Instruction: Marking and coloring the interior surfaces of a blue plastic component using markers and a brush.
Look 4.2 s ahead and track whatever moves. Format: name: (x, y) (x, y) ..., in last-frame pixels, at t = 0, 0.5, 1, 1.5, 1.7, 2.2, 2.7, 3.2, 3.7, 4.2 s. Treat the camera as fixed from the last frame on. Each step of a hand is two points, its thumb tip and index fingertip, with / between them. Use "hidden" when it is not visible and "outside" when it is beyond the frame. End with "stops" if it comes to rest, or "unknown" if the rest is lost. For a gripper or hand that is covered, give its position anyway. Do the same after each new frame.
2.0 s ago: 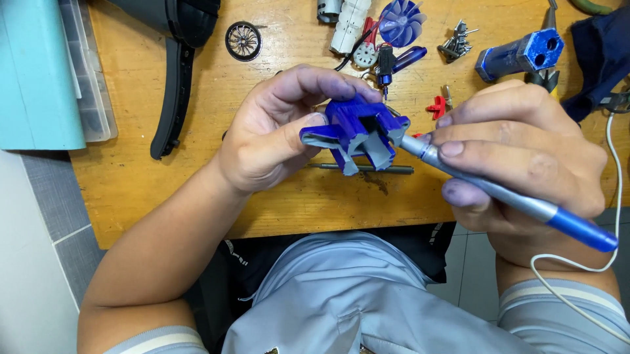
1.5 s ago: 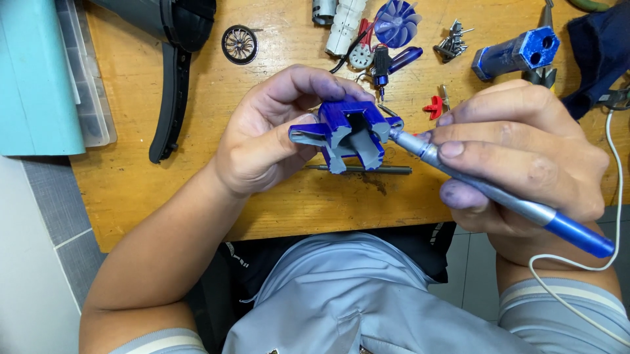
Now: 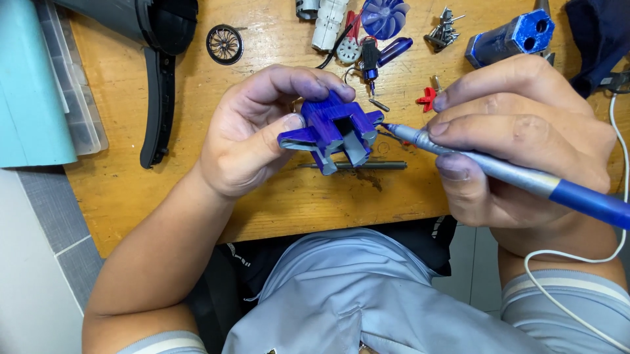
blue and gray plastic component: (334, 131) (329, 125) (325, 121) (325, 119) (324, 120) (326, 119) (327, 123) stops
silver and blue marker: (514, 174) (498, 178) (509, 178) (501, 179) (504, 180) (491, 178) (475, 188) (488, 184) (485, 183) (489, 186)
left hand: (297, 125)/(319, 94) (285, 124)/(311, 84) (278, 128)/(310, 79) (277, 127)/(307, 77) (278, 125)/(306, 76) (279, 126)/(308, 77) (281, 127)/(310, 81) stops
right hand: (451, 149)/(437, 134) (445, 160)/(434, 132) (450, 158)/(441, 132) (448, 162)/(434, 136) (449, 161)/(441, 135) (441, 162)/(434, 132) (422, 181)/(414, 142) (434, 176)/(420, 143) (430, 179)/(414, 144) (435, 177)/(423, 145)

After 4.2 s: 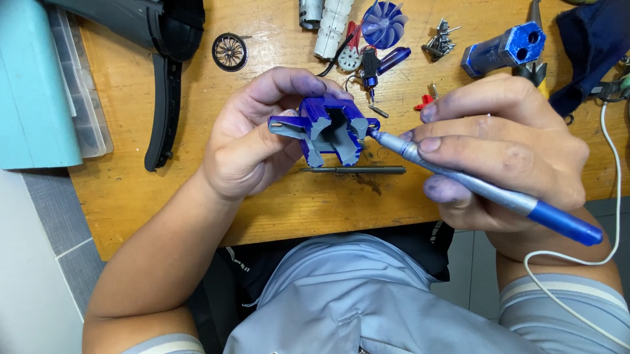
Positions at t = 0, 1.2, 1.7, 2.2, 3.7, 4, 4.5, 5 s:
blue and gray plastic component: (330, 129) (333, 111) (333, 108) (334, 106) (335, 102) (334, 103) (333, 105) (333, 109)
silver and blue marker: (484, 187) (460, 191) (459, 189) (463, 191) (475, 192) (475, 192) (485, 194) (471, 191)
left hand: (288, 133)/(316, 88) (295, 124)/(318, 92) (295, 123)/(316, 94) (296, 118)/(316, 93) stops
right hand: (433, 179)/(421, 149) (415, 183)/(412, 153) (412, 180)/(409, 151) (416, 181)/(415, 150) (428, 179)/(419, 150) (427, 184)/(427, 149) (440, 186)/(426, 152) (426, 184)/(424, 151)

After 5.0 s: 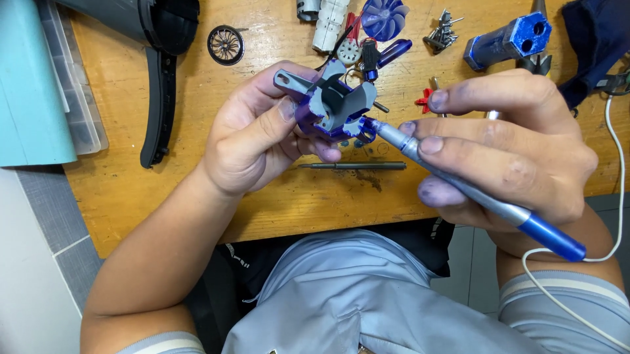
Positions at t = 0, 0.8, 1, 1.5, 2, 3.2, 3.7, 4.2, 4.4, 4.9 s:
blue and gray plastic component: (333, 104) (321, 134) (321, 136) (318, 133) (318, 133) (322, 140) (322, 139) stops
silver and blue marker: (474, 189) (475, 199) (480, 196) (480, 195) (476, 189) (484, 186) stops
left hand: (295, 110)/(320, 86) (288, 117)/(314, 97) (288, 120)/(313, 100) (284, 118)/(307, 99) (285, 115)/(308, 96) (288, 122)/(315, 104) (287, 120)/(314, 102) (287, 120)/(313, 99) stops
right hand: (428, 182)/(427, 147) (425, 207)/(413, 166) (430, 193)/(411, 163) (428, 191)/(414, 157) (422, 186)/(409, 155) (427, 192)/(409, 158) (437, 186)/(416, 159) (435, 186)/(414, 156) (433, 181)/(414, 153) (434, 176)/(417, 152)

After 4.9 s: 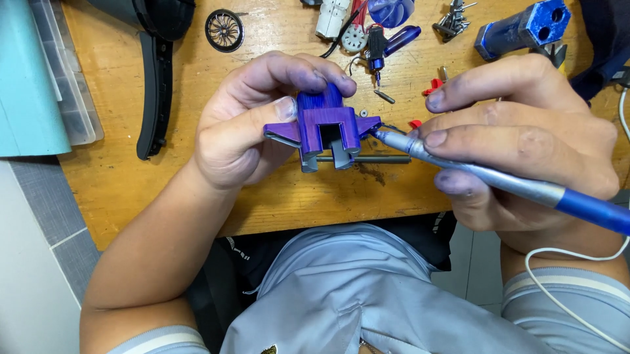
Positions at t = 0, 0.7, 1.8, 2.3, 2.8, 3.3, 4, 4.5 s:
blue and gray plastic component: (325, 126) (322, 118) (329, 111) (329, 111) (326, 105) (330, 80) (326, 60) (320, 102)
silver and blue marker: (506, 179) (503, 185) (489, 180) (492, 179) (498, 175) (531, 172) (562, 166) (559, 179)
left hand: (287, 106)/(315, 84) (287, 100)/(309, 77) (292, 100)/(319, 68) (294, 98)/(323, 65) (294, 90)/(324, 62) (287, 83)/(317, 43) (287, 88)/(313, 43) (287, 85)/(335, 56)
right hand: (448, 172)/(429, 145) (450, 176)/(434, 141) (440, 176)/(420, 145) (445, 172)/(430, 135) (449, 164)/(435, 132) (486, 156)/(468, 124) (529, 150)/(509, 116) (523, 166)/(525, 137)

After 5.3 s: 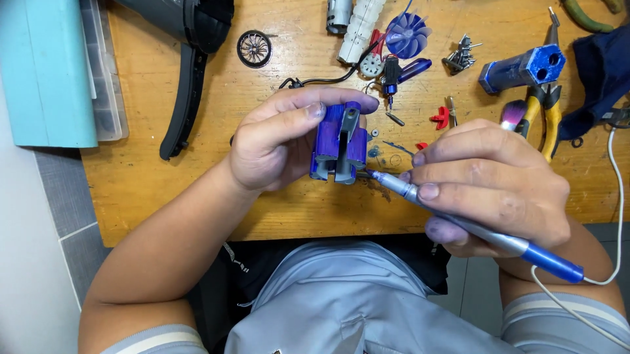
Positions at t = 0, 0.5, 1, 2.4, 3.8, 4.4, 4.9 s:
blue and gray plastic component: (340, 141) (353, 115) (356, 108) (356, 110) (360, 125) (362, 117) (364, 119)
silver and blue marker: (474, 224) (532, 204) (544, 197) (490, 197) (476, 200) (483, 201) (476, 203)
left hand: (319, 115)/(368, 101) (316, 98)/(350, 83) (317, 88)/(359, 92) (316, 116)/(347, 116) (325, 124)/(364, 101) (322, 125)/(358, 106) (324, 124)/(356, 126)
right hand: (432, 229)/(422, 196) (510, 204)/(501, 173) (533, 205)/(513, 161) (451, 180)/(451, 163) (435, 192)/(427, 167) (438, 194)/(439, 167) (432, 194)/(425, 166)

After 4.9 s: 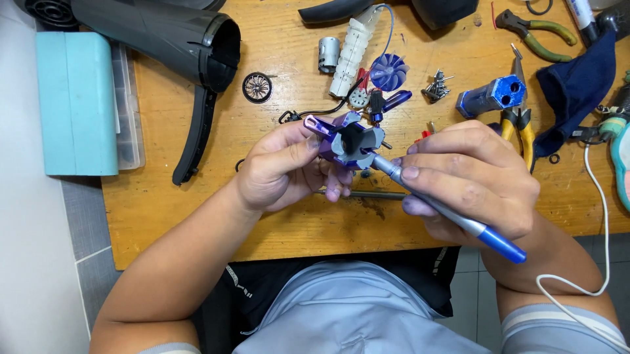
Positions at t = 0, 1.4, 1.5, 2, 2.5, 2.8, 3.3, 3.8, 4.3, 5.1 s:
blue and gray plastic component: (351, 142) (351, 140) (351, 139) (350, 137) (349, 136) (352, 135) (350, 134) (349, 141) (332, 162) (330, 161)
left hand: (317, 147)/(345, 149) (320, 144)/(348, 150) (319, 144)/(348, 154) (318, 144)/(347, 154) (317, 146)/(347, 154) (319, 144)/(342, 150) (321, 143)/(344, 150) (319, 145)/(350, 153) (306, 150)/(351, 123) (306, 146)/(350, 123)
right hand: (407, 201)/(401, 177) (419, 203)/(418, 177) (406, 199)/(409, 176) (417, 202)/(417, 177) (417, 201)/(421, 175) (410, 201)/(407, 176) (406, 202)/(402, 176) (408, 202)/(402, 177) (408, 210)/(399, 192) (419, 208)/(407, 186)

